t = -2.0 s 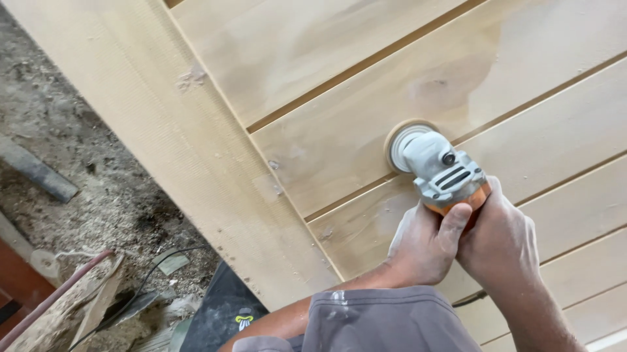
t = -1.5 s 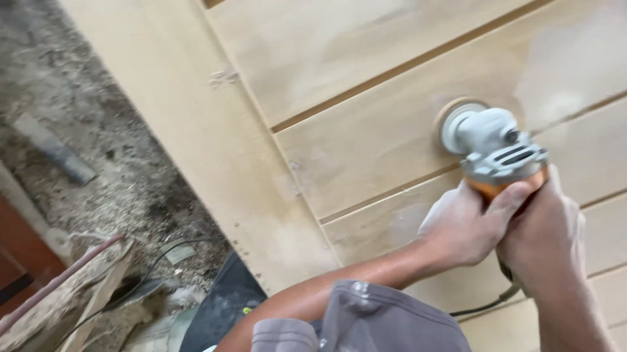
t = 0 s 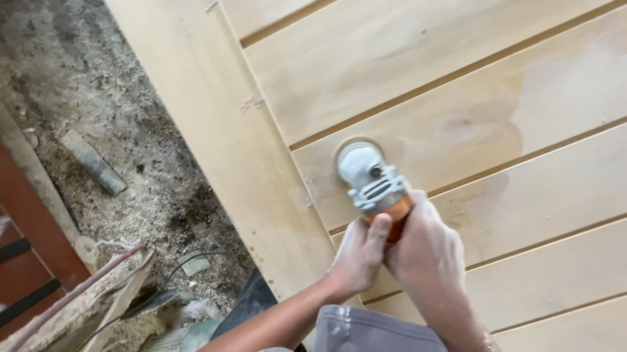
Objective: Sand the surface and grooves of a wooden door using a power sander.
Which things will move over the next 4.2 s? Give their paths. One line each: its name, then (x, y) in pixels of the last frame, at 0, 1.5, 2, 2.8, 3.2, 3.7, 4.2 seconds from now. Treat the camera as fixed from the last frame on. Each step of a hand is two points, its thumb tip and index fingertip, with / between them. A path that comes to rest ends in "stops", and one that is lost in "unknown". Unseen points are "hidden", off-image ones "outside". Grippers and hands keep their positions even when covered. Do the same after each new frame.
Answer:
orange and grey corded power sander: (380, 196) (609, 167) (550, 141) (547, 140) (606, 132) (609, 125) (595, 116)
left hand: (385, 218)/(400, 211) (477, 52)/(474, 50) outside outside outside outside outside
right hand: (381, 219)/(406, 205) (575, 185)/(607, 177) (532, 169)/(575, 149) (538, 164)/(569, 140) (575, 158)/(608, 127) (580, 152)/(606, 142) (571, 147)/(604, 128)

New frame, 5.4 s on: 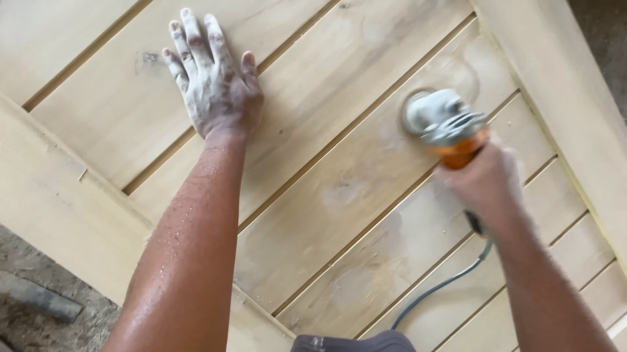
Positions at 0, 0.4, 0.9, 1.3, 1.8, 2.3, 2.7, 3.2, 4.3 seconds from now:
orange and grey corded power sander: (457, 137) (434, 136) (422, 171) (455, 110) (525, 64) (522, 51) (543, 73) (561, 124) (530, 117)
left hand: (249, 51)/(205, 14) (250, 48)/(206, 7) (253, 45)/(207, 4) (259, 47)/(214, 7) (267, 41)/(223, 0) (269, 40)/outside (274, 36)/outside (273, 30)/outside (281, 29)/outside
right hand: (443, 165)/(467, 144) (422, 168)/(450, 139) (414, 196)/(436, 159) (442, 144)/(474, 121) (494, 100)/(520, 90) (493, 88)/(525, 75) (511, 110)/(539, 94) (527, 153)/(555, 146) (507, 145)/(536, 130)

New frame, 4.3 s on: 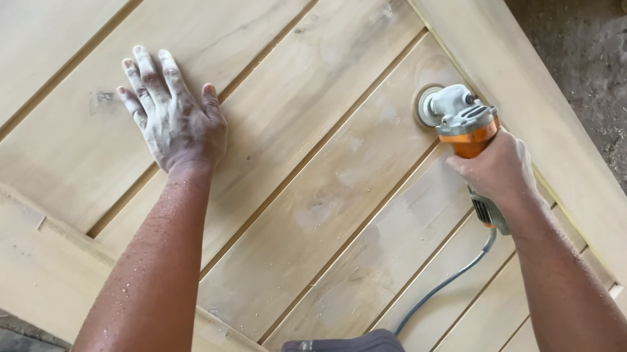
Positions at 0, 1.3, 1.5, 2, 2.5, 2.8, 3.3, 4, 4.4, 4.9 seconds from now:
orange and grey corded power sander: (469, 129) (470, 89) (474, 94) (502, 132) (482, 90) (482, 84) (485, 154) (464, 109) (469, 124) (458, 128)
left hand: (208, 84)/(158, 48) (206, 81)/(151, 42) (205, 81)/(147, 45) (211, 77)/(156, 41) (215, 70)/(159, 32) (218, 75)/(161, 36) (226, 75)/(171, 36) (232, 77)/(176, 37) (237, 81)/(183, 42) (237, 77)/(182, 40)
right hand: (453, 159)/(478, 140) (446, 130)/(474, 114) (449, 132)/(474, 117) (478, 161)/(501, 148) (459, 125)/(486, 112) (459, 118)/(485, 100) (468, 182)/(493, 164) (452, 141)/(476, 121) (446, 158)/(467, 128) (434, 163)/(460, 139)

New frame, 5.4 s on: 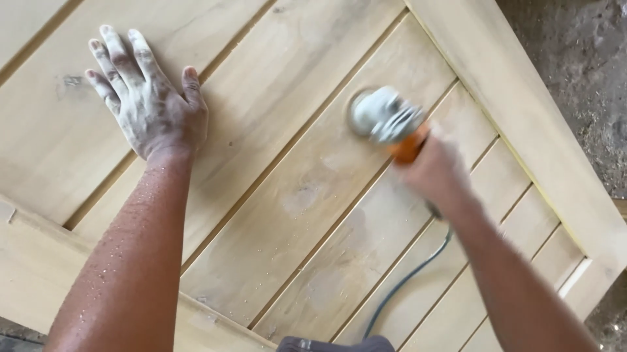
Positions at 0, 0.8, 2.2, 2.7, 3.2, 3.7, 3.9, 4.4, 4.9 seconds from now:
orange and grey corded power sander: (402, 134) (436, 142) (378, 197) (355, 270) (370, 208) (307, 309) (290, 328) outside outside
left hand: (190, 69)/(127, 31) (189, 74)/(125, 39) (182, 72)/(127, 52) unknown
right hand: (392, 163)/(411, 137) (419, 171)/(437, 153) (373, 224)/(386, 184) (355, 291)/(369, 265) (367, 241)/(384, 212) (317, 344)/(333, 303) outside/(315, 323) outside/(346, 345) outside/(327, 344)

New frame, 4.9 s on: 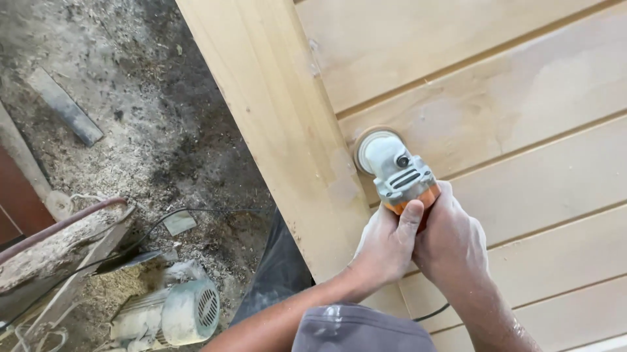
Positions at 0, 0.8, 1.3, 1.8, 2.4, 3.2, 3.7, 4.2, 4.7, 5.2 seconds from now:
orange and grey corded power sander: (408, 186) (471, 145) (443, 158) (437, 168) (482, 145) (454, 167) (528, 173) (430, 183) (539, 168) (598, 161)
left hand: (418, 200)/(415, 191) (495, 153)/(487, 144) (463, 171)/(463, 160) (464, 175)/(464, 165) (498, 160)/(489, 152) (474, 183)/(467, 185) (548, 183)/(516, 184) (445, 201)/(445, 189) (564, 180)/(534, 177) outside/(583, 175)
right hand: (402, 209)/(429, 192) (469, 176)/(498, 159) (443, 183)/(471, 167) (445, 190)/(463, 164) (466, 174)/(494, 161) (450, 189)/(476, 174) (509, 194)/(539, 180) (434, 208)/(453, 181) (531, 187)/(555, 178) (581, 182)/(610, 172)

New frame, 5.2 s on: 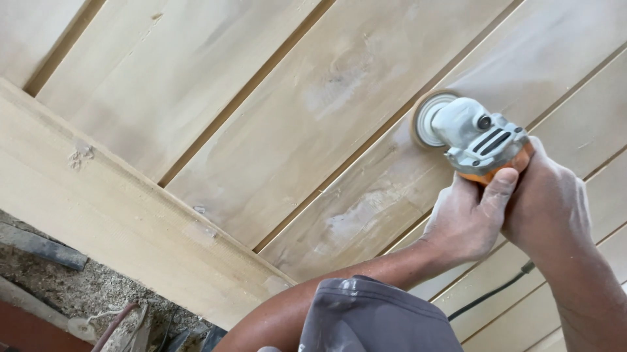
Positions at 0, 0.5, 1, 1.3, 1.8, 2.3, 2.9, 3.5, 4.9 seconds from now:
orange and grey corded power sander: (492, 150) (526, 112) (528, 110) (431, 205) (526, 129) (423, 214) (516, 147) (485, 162) (556, 97)
left hand: (512, 170)/(488, 164) (556, 128)/(514, 126) (560, 123)/(516, 128) (458, 224)/(457, 200) (560, 138)/(535, 147) (455, 231)/(456, 213) (554, 159)/(535, 163) (520, 174)/(517, 172) (599, 99)/(563, 108)
right hand: (486, 175)/(512, 152) (511, 143)/(539, 110) (510, 147)/(536, 113) (442, 230)/(452, 187) (520, 153)/(544, 132) (435, 237)/(442, 196) (515, 170)/(536, 151) (491, 182)/(507, 159) (542, 128)/(571, 106)

